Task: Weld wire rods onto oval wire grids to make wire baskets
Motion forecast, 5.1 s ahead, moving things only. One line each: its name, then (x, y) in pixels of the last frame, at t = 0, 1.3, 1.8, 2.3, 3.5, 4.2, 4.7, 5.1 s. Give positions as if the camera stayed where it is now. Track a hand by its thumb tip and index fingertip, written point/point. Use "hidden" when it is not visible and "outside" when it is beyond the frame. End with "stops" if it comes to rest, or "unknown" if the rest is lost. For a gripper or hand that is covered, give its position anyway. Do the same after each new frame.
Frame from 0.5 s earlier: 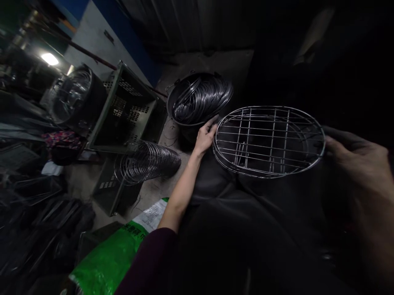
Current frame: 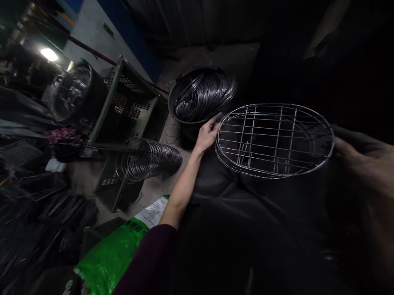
oval wire basket: (275, 141) hidden hidden (278, 142) (275, 137) (264, 132) (271, 142) (272, 141)

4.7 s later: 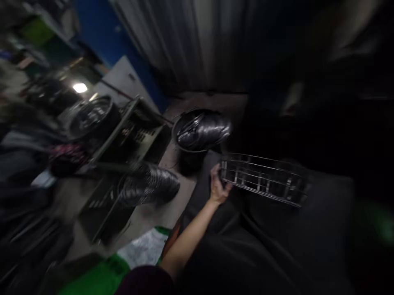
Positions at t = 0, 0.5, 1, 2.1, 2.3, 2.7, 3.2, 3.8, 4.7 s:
oval wire basket: (265, 179) (266, 179) (269, 180) (271, 177) (273, 176) (291, 153) (293, 136) (289, 133) (281, 125)
short wire rod: hidden hidden (288, 210) (281, 178) (280, 176) (294, 148) (298, 131) (295, 124) hidden
left hand: (232, 184)/(219, 166) (240, 190)/(223, 166) (249, 191)/(261, 166) (255, 197)/(270, 169) (257, 190)/(268, 164) (265, 172)/(276, 138) (274, 157)/(285, 125) (270, 151)/(285, 121) (274, 138)/(286, 103)

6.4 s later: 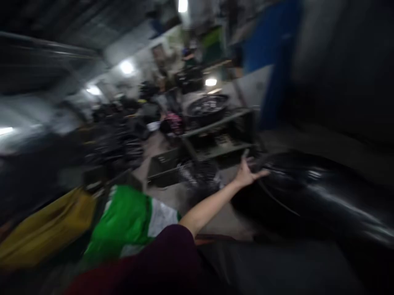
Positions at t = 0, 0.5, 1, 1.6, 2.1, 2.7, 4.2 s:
left hand: (270, 170)/(253, 149) (246, 165)/(239, 155) outside outside outside outside unknown

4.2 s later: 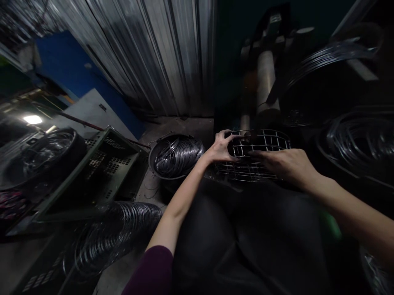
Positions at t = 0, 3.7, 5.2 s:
oval wire basket: (252, 155) (245, 170) (255, 161)
left hand: (235, 161)/(240, 139) (231, 190)/(229, 158) (238, 174)/(245, 146)
right hand: (263, 158)/(250, 151) (307, 233)/(310, 229) (267, 167)/(254, 160)

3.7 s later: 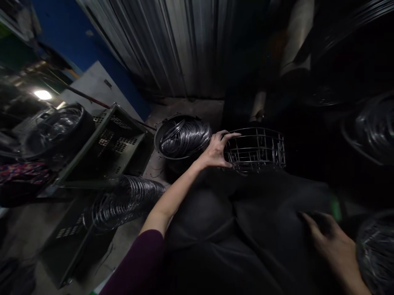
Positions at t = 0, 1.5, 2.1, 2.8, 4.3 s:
oval wire basket: (254, 150) (267, 140) (266, 141) (263, 126) (271, 123)
left hand: (236, 169)/(239, 136) (246, 153)/(258, 125) (246, 147)/(257, 118) (246, 129)/(254, 102) (230, 148)/(220, 134)
right hand: (310, 214)/(313, 211) (281, 144)/(267, 138) (276, 145)/(264, 134) (279, 124)/(284, 118) (319, 219)/(306, 219)

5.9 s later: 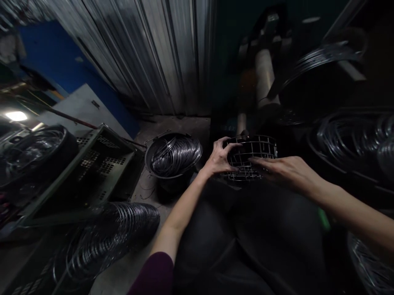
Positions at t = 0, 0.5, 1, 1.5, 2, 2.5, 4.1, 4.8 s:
oval wire basket: (248, 158) (246, 155) (247, 158) (246, 150) (243, 145) (243, 141) (243, 141) (237, 161)
left hand: (238, 171)/(240, 147) (236, 165)/(239, 142) (237, 161)/(239, 137) (235, 149)/(237, 128) (234, 143)/(233, 122) (197, 165)/(189, 159) (211, 159)/(201, 146) (230, 172)/(215, 144)

